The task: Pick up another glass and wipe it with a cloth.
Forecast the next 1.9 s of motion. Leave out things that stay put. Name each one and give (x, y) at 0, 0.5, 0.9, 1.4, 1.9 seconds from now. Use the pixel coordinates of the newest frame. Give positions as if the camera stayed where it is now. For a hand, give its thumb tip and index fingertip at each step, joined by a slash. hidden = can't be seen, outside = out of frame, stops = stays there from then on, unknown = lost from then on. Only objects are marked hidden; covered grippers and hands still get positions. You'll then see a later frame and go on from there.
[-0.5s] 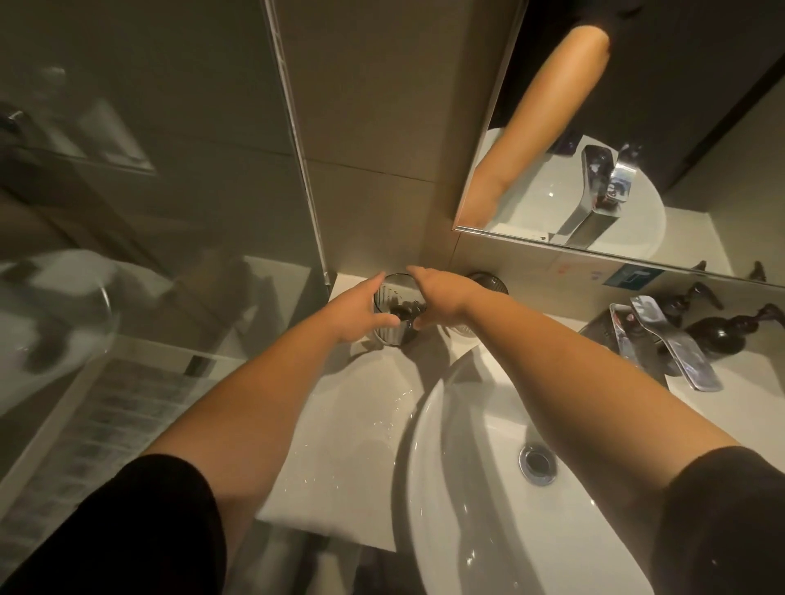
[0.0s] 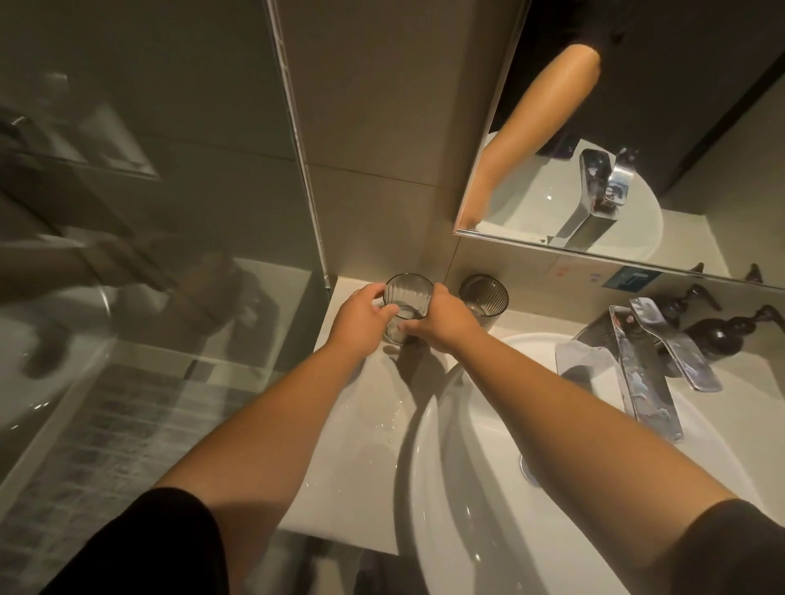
left hand: (394, 306)/(394, 290) (379, 303)/(393, 294) (389, 291)/(390, 277) (387, 286)/(396, 271) (383, 279)/(374, 259)
right hand: (397, 324)/(426, 299) (411, 323)/(424, 295) (411, 305)/(430, 291) (413, 301)/(431, 283) (420, 294)/(434, 279)

